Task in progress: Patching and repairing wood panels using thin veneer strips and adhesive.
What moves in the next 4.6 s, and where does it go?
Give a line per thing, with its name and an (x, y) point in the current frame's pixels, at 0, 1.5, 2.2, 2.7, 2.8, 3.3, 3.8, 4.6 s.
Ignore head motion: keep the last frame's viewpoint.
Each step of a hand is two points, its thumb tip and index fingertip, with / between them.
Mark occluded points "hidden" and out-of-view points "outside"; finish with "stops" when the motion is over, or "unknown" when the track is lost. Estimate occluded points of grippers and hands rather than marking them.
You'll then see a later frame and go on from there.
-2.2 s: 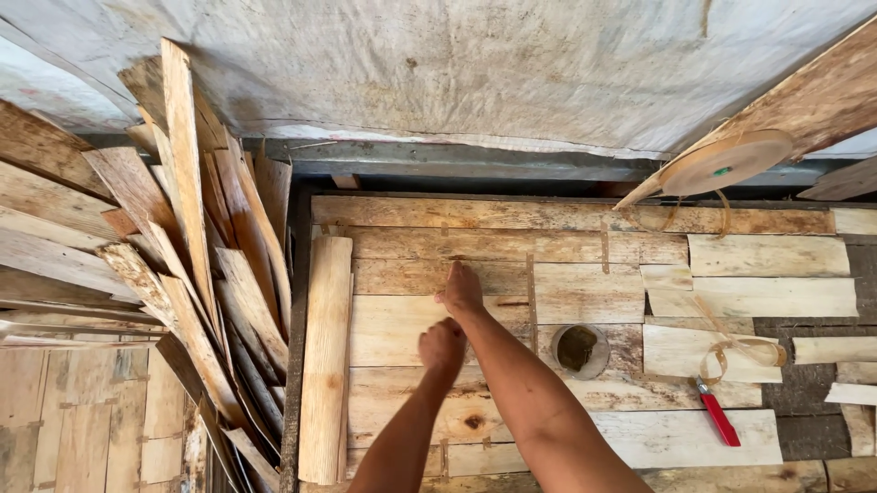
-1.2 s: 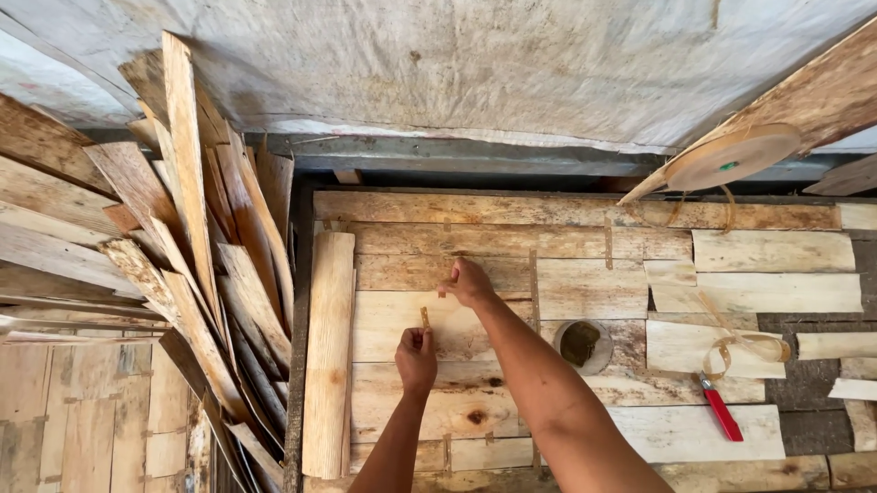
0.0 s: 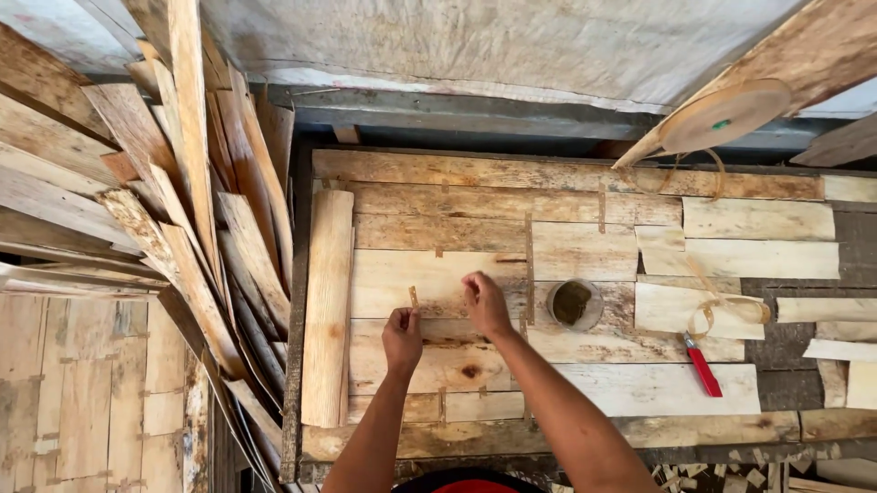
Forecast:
short strip of brown paper tape: (412, 297) (437, 323) (435, 325) (436, 322) (437, 327) (434, 335) (431, 343) (417, 337)
left hand: (416, 308)/(417, 316) (436, 333)/(438, 339) (436, 331)/(437, 341) (438, 329)/(437, 341) (439, 331)/(436, 340) (462, 347)/(459, 353) (434, 345)/(431, 351) (419, 340)/(422, 348)
right hand: (464, 286)/(464, 284) (435, 312)/(450, 309) (432, 314)/(452, 308) stops

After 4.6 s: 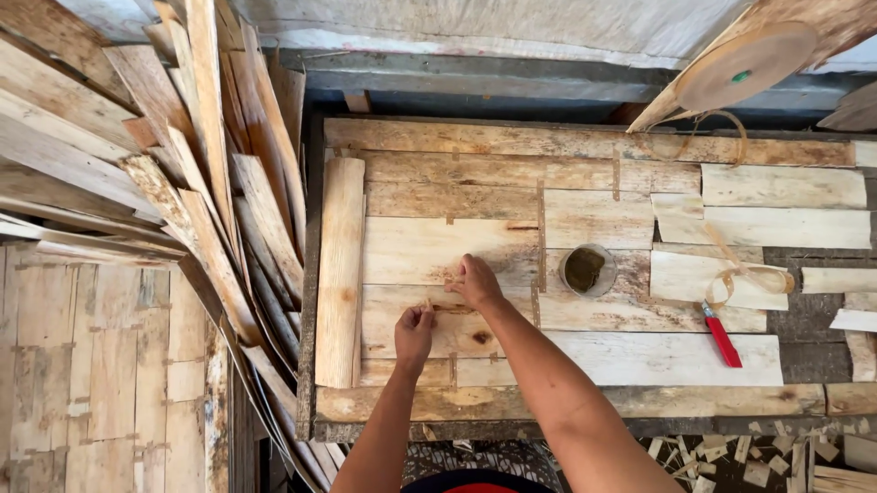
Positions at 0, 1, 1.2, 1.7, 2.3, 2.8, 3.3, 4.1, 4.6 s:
clear plastic cup with sponge: (588, 270) (588, 270) (588, 270) (575, 268) (579, 266) (584, 266) (574, 264) (506, 260) (506, 260)
short strip of brown paper tape: (428, 304) (507, 311) (544, 300) (574, 273) hidden hidden (576, 266) (563, 287) (617, 301)
left hand: (430, 307)/(432, 315) (502, 318)/(498, 315) (524, 297)/(515, 296) (574, 298)/(568, 278) (582, 296)/(576, 271) (584, 294)/(573, 272) (533, 297)/(527, 285) (531, 310)/(529, 306) (551, 325)/(554, 313)
right hand: (444, 288)/(463, 273) (516, 315)/(518, 314) (551, 303)/(553, 304) (581, 273)/(584, 273) (583, 275)/(584, 273) (587, 276)/(588, 272) (584, 268)/(585, 264) (556, 279)/(557, 279) (609, 296)/(612, 298)

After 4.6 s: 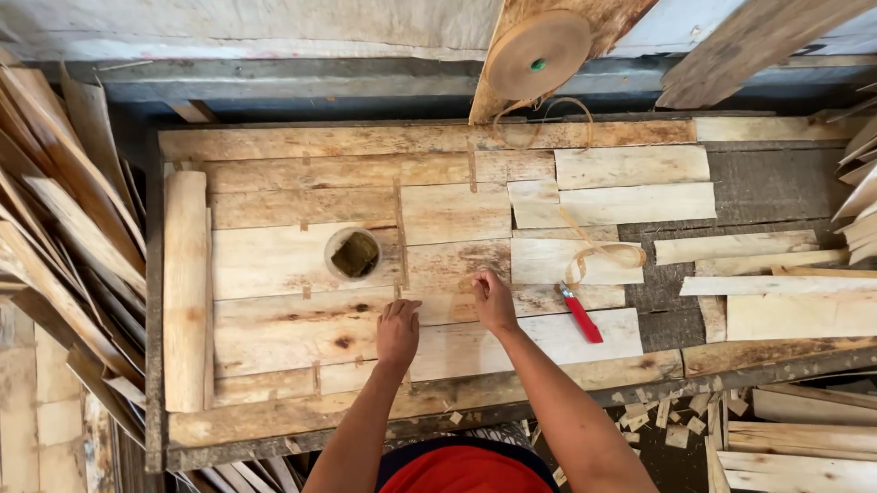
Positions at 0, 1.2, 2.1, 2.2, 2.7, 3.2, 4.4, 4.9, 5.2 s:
short strip of brown paper tape: (481, 285) (496, 273) (462, 247) stops
left hand: (415, 315)/(419, 303) (459, 283)/(455, 253) (464, 285)/(455, 250) (465, 284)/(454, 249) (465, 283)/(460, 244) (467, 283)/(460, 245) (465, 283)/(450, 244) stops
right hand: (472, 281)/(477, 282) (490, 272)/(494, 271) (463, 241)/(466, 237) (461, 240)/(465, 237) (462, 240)/(465, 235) (460, 239)/(466, 236) (468, 255)/(472, 231) (461, 252)/(472, 231) (456, 250)/(472, 233)

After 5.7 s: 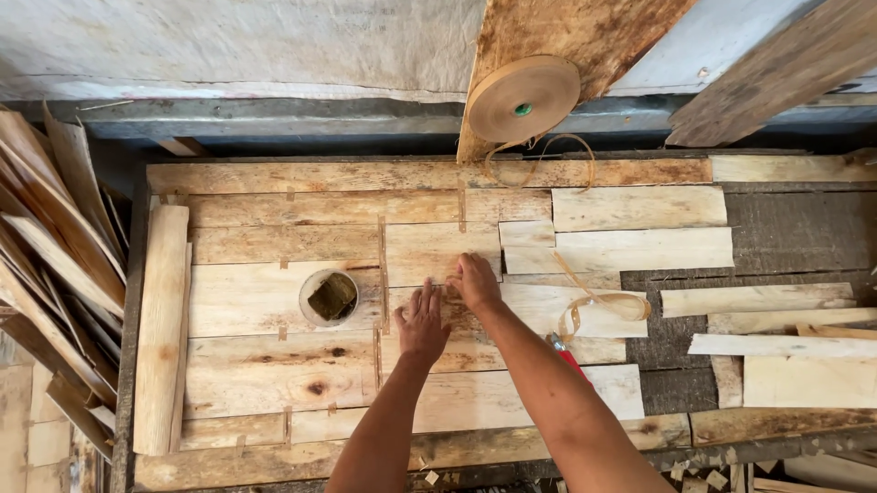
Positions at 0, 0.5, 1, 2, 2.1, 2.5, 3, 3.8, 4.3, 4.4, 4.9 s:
clear plastic cup with sponge: (329, 297) (329, 297) (329, 297) (323, 301) (325, 299) (332, 305) (389, 337) (551, 326) (636, 274) (641, 263) (657, 250)
left hand: (451, 328)/(436, 286) (433, 328)/(433, 307) (444, 346)/(437, 342) (325, 324)/(301, 309) (323, 323)/(302, 308) (325, 329)/(315, 315) (366, 345)/(364, 342) (510, 330)/(507, 321) (557, 326)/(550, 320) stops
right hand: (448, 282)/(461, 272) (460, 324)/(462, 306) (466, 334)/(476, 337) (348, 327)/(354, 301) (351, 322)/(356, 297) (353, 325)/(362, 300) (414, 341)/(417, 334) (564, 331)/(566, 321) (637, 285)/(641, 283) (638, 275)/(646, 273) (655, 263)/(660, 264)

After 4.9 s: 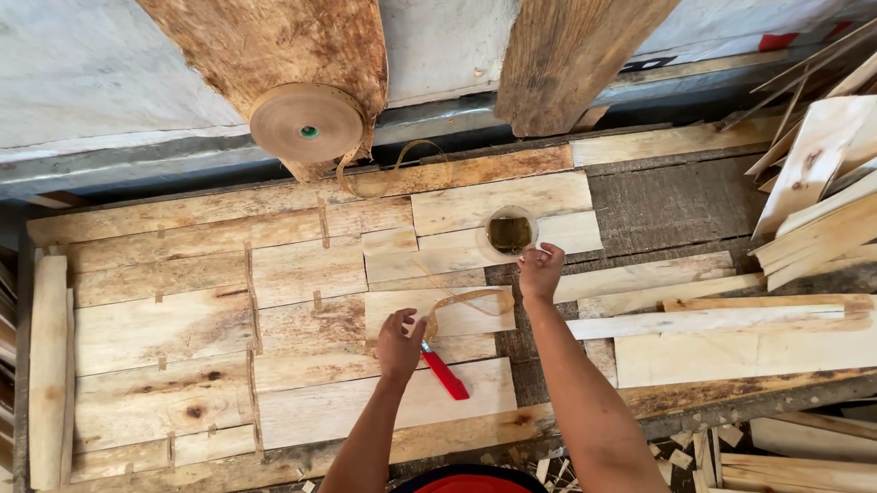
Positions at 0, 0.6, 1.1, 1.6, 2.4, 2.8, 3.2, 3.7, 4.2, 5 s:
long curled strip of brown paper tape: (449, 301) (433, 295) (423, 310) (390, 329) (386, 315) (370, 338) (369, 340) (354, 347) (351, 347) (354, 336)
left hand: (426, 319)/(414, 313) (415, 310)/(415, 313) (400, 330)/(403, 340) (382, 321)/(360, 299) (409, 316)/(416, 331) (419, 326)/(419, 313) (426, 331)/(422, 340) (413, 327)/(417, 325) (407, 325)/(408, 324) (385, 318)/(385, 296)
right hand: (530, 245)/(539, 245) (454, 309)/(461, 292) (425, 325)/(441, 290) (424, 320)/(414, 304) (448, 299)/(430, 306) (446, 300)/(425, 308) (446, 301)/(428, 300) (411, 326)/(414, 314) (411, 330)/(415, 325) (417, 313)/(419, 313)

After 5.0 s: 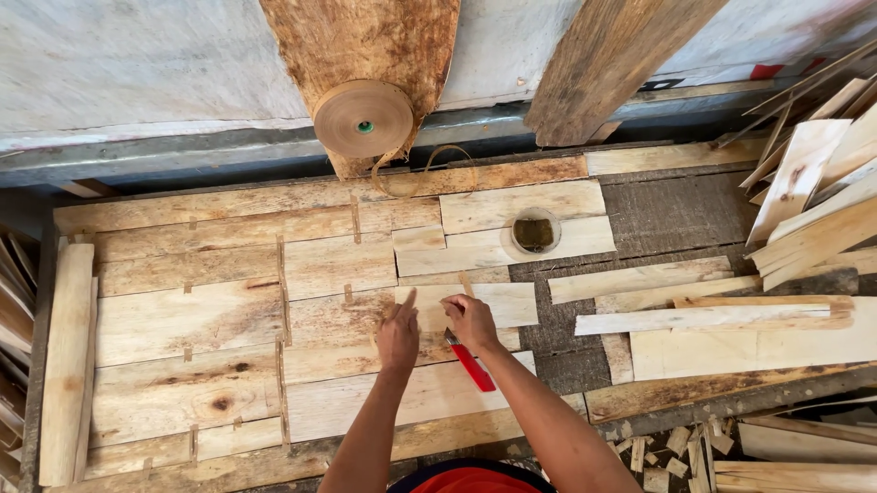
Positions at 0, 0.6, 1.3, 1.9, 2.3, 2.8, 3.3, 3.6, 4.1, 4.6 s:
long curled strip of brown paper tape: (384, 329) (378, 337) (382, 354) stops
straight length of brown paper tape: (466, 288) (439, 314) (447, 291) (458, 297) (479, 294) (525, 267) (549, 238) (547, 216) stops
left hand: (412, 311)/(413, 290) (425, 306)/(418, 289) (438, 305)/(441, 311) (445, 310)/(444, 305) (465, 322)/(466, 324) (506, 291)/(506, 292) (515, 266)/(512, 261) (516, 246)/(509, 247) (509, 242)/(502, 241) (500, 250)/(496, 242)
right hand: (444, 306)/(444, 307) (438, 299)/(435, 300) (461, 300)/(449, 300) (451, 312)/(445, 316) (485, 300)/(489, 289) (524, 272)/(524, 272) (546, 244)/(546, 243) (544, 225)/(556, 214) (512, 239)/(541, 231) (513, 240)/(542, 229)

